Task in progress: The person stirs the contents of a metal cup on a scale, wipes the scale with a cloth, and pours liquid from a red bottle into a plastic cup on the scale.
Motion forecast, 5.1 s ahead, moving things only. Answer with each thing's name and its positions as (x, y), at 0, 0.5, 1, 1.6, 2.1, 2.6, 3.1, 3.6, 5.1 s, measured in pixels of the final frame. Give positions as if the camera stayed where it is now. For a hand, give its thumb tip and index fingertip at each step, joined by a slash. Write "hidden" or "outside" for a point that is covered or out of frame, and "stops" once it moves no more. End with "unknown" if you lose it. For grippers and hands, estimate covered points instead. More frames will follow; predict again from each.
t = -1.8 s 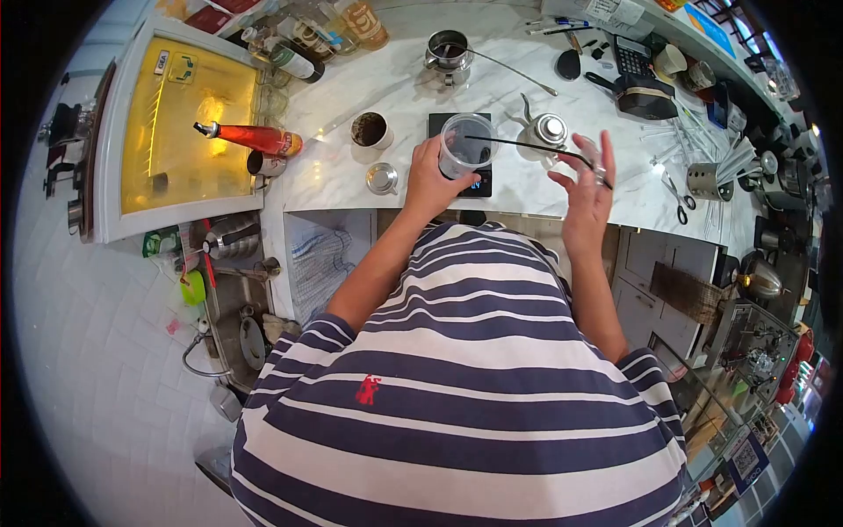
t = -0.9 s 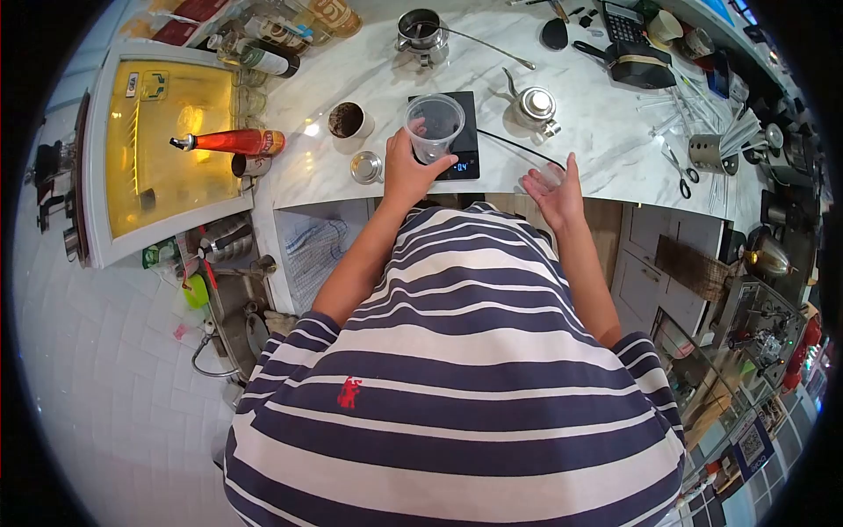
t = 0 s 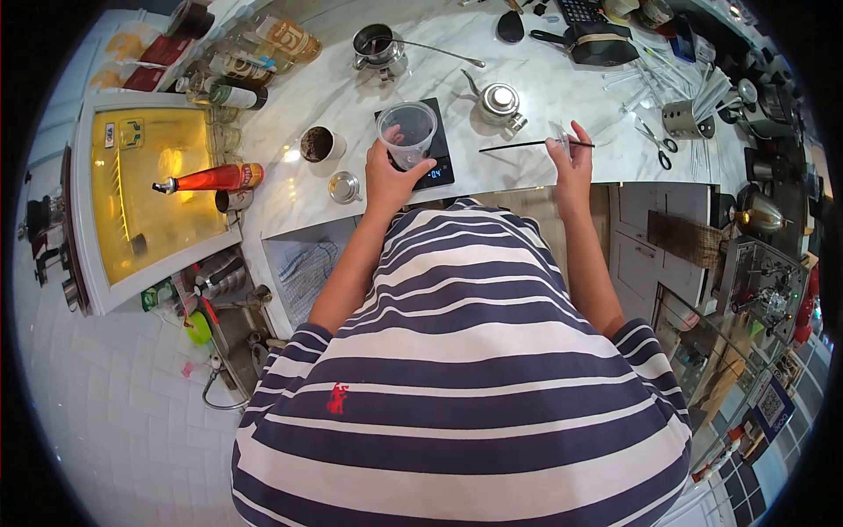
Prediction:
clear plastic cup: (407, 132) (403, 131) (403, 123) (395, 134) (391, 133) (390, 130) (404, 128) stops
black bent straw: (536, 142) (567, 117) (553, 138) stops
clear plastic lid: (560, 141) (572, 117) (565, 117) (535, 111) stops
small steel gooseneck kettle: (498, 103) (498, 103) (498, 103) (498, 103) (491, 95) (483, 52) stops
long metal bar spoon: (437, 50) (437, 50) (437, 50) (437, 50) (437, 50) (437, 50) (437, 50) (437, 50) (422, 25)
left hand: (430, 163)/(394, 128) (427, 160)/(392, 126) (429, 151)/(393, 118) (420, 158)/(385, 125) (415, 156)/(383, 124) (413, 154)/(379, 123) (423, 155)/(392, 119) (415, 167)/(365, 128) (391, 175)/(360, 154)
right hand: (548, 139)/(570, 123) (548, 121)/(596, 90) (538, 123)/(577, 91) (519, 127)/(538, 91) (509, 117)/(517, 115) (493, 73)/(505, 79) (508, 94)/(522, 85) (436, 89)/(446, 60) (416, 25)/(423, 16)

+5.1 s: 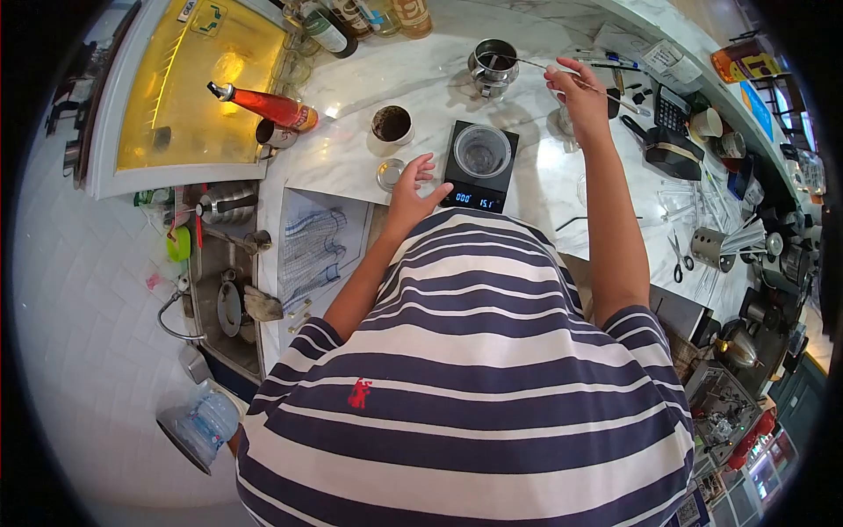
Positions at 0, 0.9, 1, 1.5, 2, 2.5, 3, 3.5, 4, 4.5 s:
clear plastic cup: (482, 152) (482, 152) (482, 152) (476, 152) (505, 146) (491, 133) (491, 133) (483, 135) (479, 149) (481, 153)
left hand: (450, 188)/(428, 153) (441, 207)/(423, 177) (437, 212)/(421, 182) (412, 220)/(399, 191) (403, 213)/(393, 182) (403, 203)/(392, 172) (433, 197)/(428, 169) (426, 195)/(422, 171) (425, 193)/(419, 169) (408, 203)/(400, 182)
right hand: (549, 68)/(554, 61) (556, 168)/(561, 156) (545, 176)/(557, 163) (458, 167)/(482, 118) (478, 156)/(521, 108) (463, 153)/(495, 99) (465, 152)/(494, 99) (457, 156)/(481, 102) (453, 166)/(486, 105) (491, 143)/(545, 97)

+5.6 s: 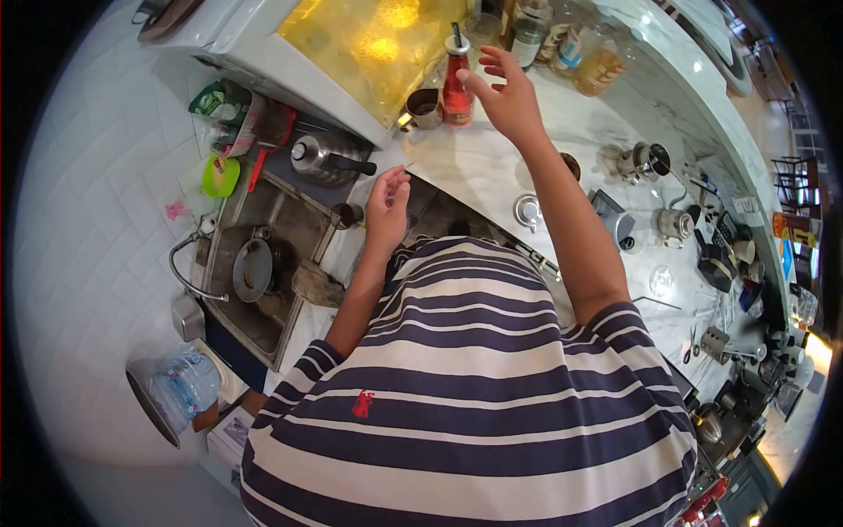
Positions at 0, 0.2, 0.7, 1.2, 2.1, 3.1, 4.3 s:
red syrup bottle with pour spout: (457, 87) (459, 82) (484, 119) (486, 129) (495, 131) (621, 222) (639, 339)
left hand: (406, 184)/(403, 168) (396, 180)/(394, 165) (400, 164)/(398, 148) (425, 158)/(422, 139) (422, 178)/(416, 157) (475, 197)/(476, 177) (503, 176)/(494, 152)
right hand: (458, 75)/(483, 52) (436, 76)/(459, 59) (471, 118)/(482, 110) (510, 102)/(486, 97) (465, 130)/(502, 111) (602, 211)/(708, 196) (642, 305)/(658, 255)

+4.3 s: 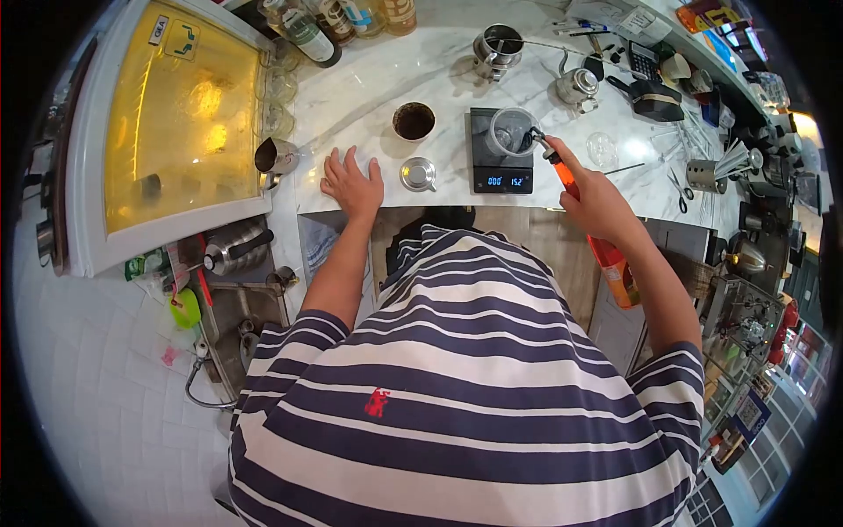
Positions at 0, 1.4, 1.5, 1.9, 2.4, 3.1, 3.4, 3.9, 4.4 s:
red syrup bottle with pour spout: (595, 231) (610, 240) (614, 245) (599, 244) (610, 244) (604, 236) (593, 243) (592, 232) (582, 224)
right hand: (571, 197)/(553, 135) (593, 207)/(580, 132) (598, 213)/(585, 137) (585, 214)/(567, 139) (598, 217)/(586, 140) (591, 211)/(580, 136) (576, 215)/(565, 140) (574, 201)/(562, 132) (566, 196)/(553, 130)

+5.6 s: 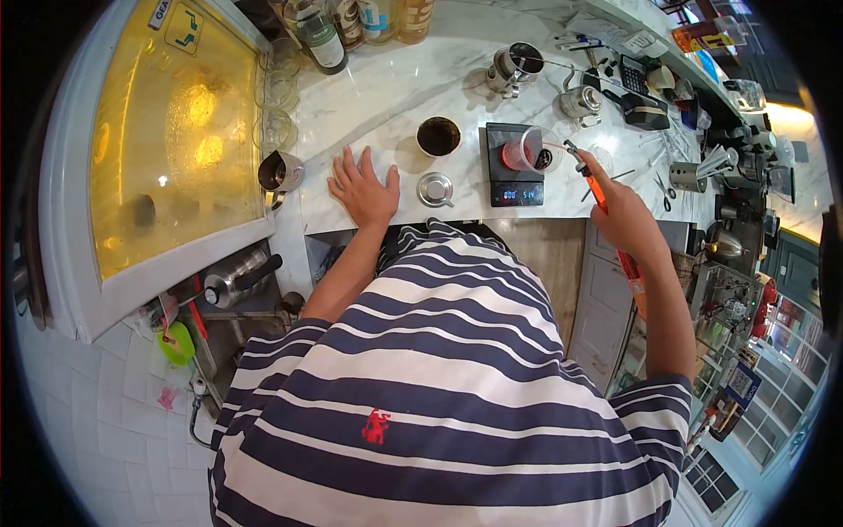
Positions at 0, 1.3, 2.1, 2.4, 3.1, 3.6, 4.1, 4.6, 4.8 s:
red syrup bottle with pour spout: (620, 237) (613, 240) (607, 242) (608, 240) (609, 242) (606, 246) (613, 248) (619, 243) (617, 250)
right hand: (603, 211)/(584, 150) (594, 211)/(571, 153) (591, 219)/(569, 161) (590, 211)/(568, 152) (592, 211)/(570, 151) (590, 219)/(567, 158) (599, 221)/(578, 161) (604, 214)/(583, 155) (601, 223)/(578, 163)

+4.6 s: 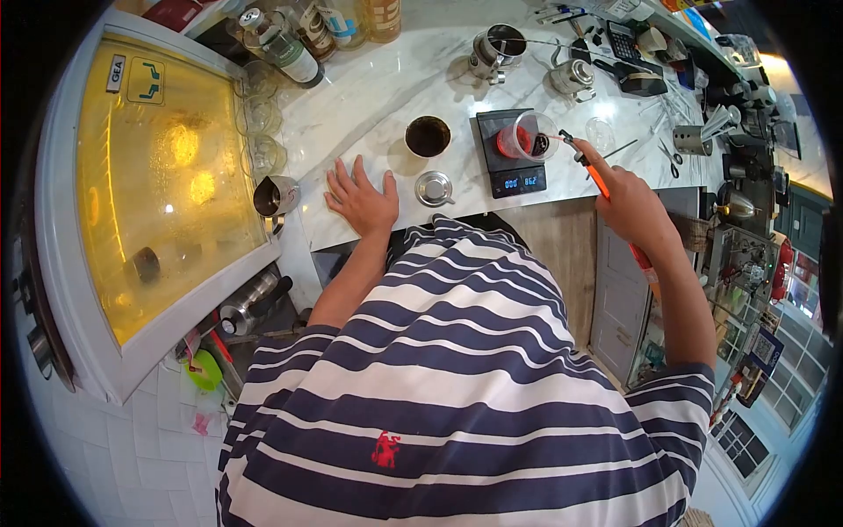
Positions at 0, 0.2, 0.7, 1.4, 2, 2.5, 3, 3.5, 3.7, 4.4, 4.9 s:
red syrup bottle with pour spout: (627, 228) (625, 236) (626, 223) (621, 227) (625, 219) (616, 229) (625, 233) (623, 221) (626, 230) (627, 204) (640, 173)
right hand: (608, 198)/(579, 139) (606, 209)/(575, 148) (604, 195)/(574, 134) (601, 196)/(572, 137) (603, 189)/(574, 129) (595, 198)/(562, 139) (606, 203)/(577, 144) (604, 193)/(571, 131) (604, 203)/(576, 142) (613, 188)/(573, 137) (611, 159)/(567, 123)

